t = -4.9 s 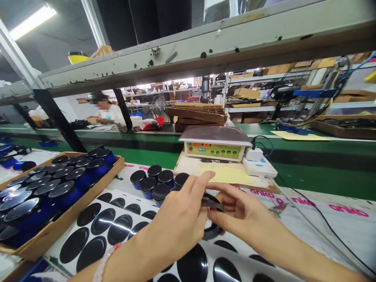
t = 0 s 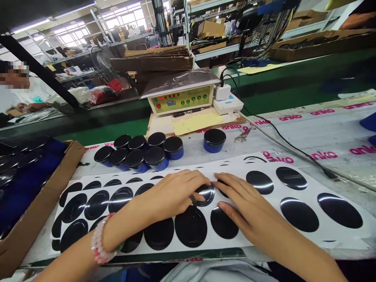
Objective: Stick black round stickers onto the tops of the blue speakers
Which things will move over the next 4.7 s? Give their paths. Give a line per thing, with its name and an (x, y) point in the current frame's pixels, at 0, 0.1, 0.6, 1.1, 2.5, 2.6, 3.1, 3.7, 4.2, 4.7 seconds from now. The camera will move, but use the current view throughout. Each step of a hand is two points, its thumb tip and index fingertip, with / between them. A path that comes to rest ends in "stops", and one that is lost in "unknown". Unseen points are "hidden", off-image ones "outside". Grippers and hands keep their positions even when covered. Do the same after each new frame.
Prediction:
bunch of black sticker offcut rings: hidden hidden (202, 194) (153, 195) (107, 226) (133, 216) (186, 242) (165, 205) (177, 193) (161, 200)
left hand: (197, 193)/(208, 186) (202, 188)/(214, 183) (208, 188)/(217, 183) (162, 192)/(160, 194) (131, 196)/(128, 193) (142, 196)/(137, 195) (183, 245)/(191, 256) (170, 188)/(179, 185) (177, 185)/(188, 184) (156, 189)/(160, 194)
right hand: (225, 204)/(214, 184) (223, 202)/(212, 182) (224, 203)/(219, 192) (224, 203)/(218, 190) (218, 199)/(208, 191) (218, 199)/(208, 191) (205, 225)/(197, 227) (205, 214)/(197, 217) (201, 198)/(196, 183) (210, 196)/(206, 181)

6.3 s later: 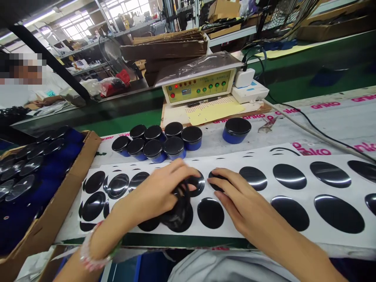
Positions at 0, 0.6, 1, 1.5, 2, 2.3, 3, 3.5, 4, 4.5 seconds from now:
bunch of black sticker offcut rings: (178, 207) (194, 185) (175, 238) (183, 221) (160, 208) (176, 189) (99, 204) (161, 225) (57, 271) (154, 189)
left hand: (174, 186)/(196, 177) (182, 175)/(194, 181) (163, 217)/(193, 209) (163, 209)/(185, 215) (151, 193)/(181, 182) (166, 176)/(186, 179) (127, 181)/(119, 180) (144, 214)/(172, 205) (97, 227)/(75, 234) (146, 180)/(166, 175)
right hand: (223, 192)/(211, 183) (226, 191)/(215, 182) (218, 197)/(204, 186) (215, 197)/(203, 189) (211, 198)/(194, 190) (210, 199)/(196, 192) (211, 200)/(196, 192) (193, 205)/(181, 198) (194, 205)/(182, 199) (178, 211)/(168, 198)

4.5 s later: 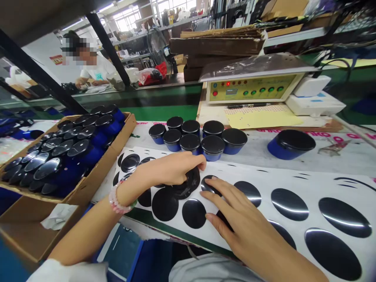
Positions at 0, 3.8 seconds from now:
bunch of black sticker offcut rings: (186, 182) (153, 182)
left hand: (179, 171)/(200, 171) (141, 175)/(168, 169)

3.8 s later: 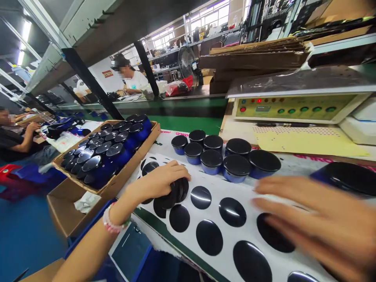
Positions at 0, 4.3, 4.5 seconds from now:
blue speaker with black top: (347, 180) (347, 180) (306, 173)

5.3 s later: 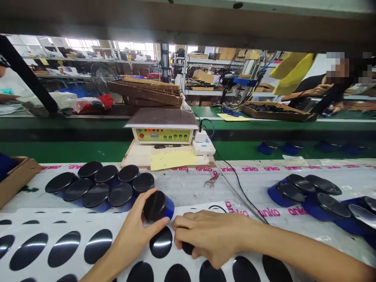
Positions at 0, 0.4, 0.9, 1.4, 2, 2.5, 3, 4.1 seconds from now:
blue speaker with black top: (158, 207) (159, 218) (164, 238) (163, 238) (164, 238) (119, 178) (118, 140) (92, 151)
blue speaker with black top: (143, 184) (143, 184) (143, 184) (143, 184) (143, 184) (143, 184) (143, 184) (168, 245)
black round sticker: (189, 247) (199, 247) (169, 237) (168, 238) (165, 237) (121, 173) (119, 136) (92, 147)
black round sticker: hidden outside outside outside outside outside (174, 281) (174, 245)
left hand: (162, 213)/(153, 190) (171, 239)/(164, 194) (172, 272)/(176, 215) (172, 271)/(176, 216) (172, 266)/(174, 214) (139, 184)/(142, 160) (129, 146)/(127, 136) (173, 279)/(176, 222)
right hand: (206, 241)/(182, 247) (217, 246)/(199, 255) (181, 225)/(188, 241) (180, 226)/(188, 243) (177, 226)/(183, 238) outside/(174, 266) outside/(170, 269) (186, 233)/(195, 250)

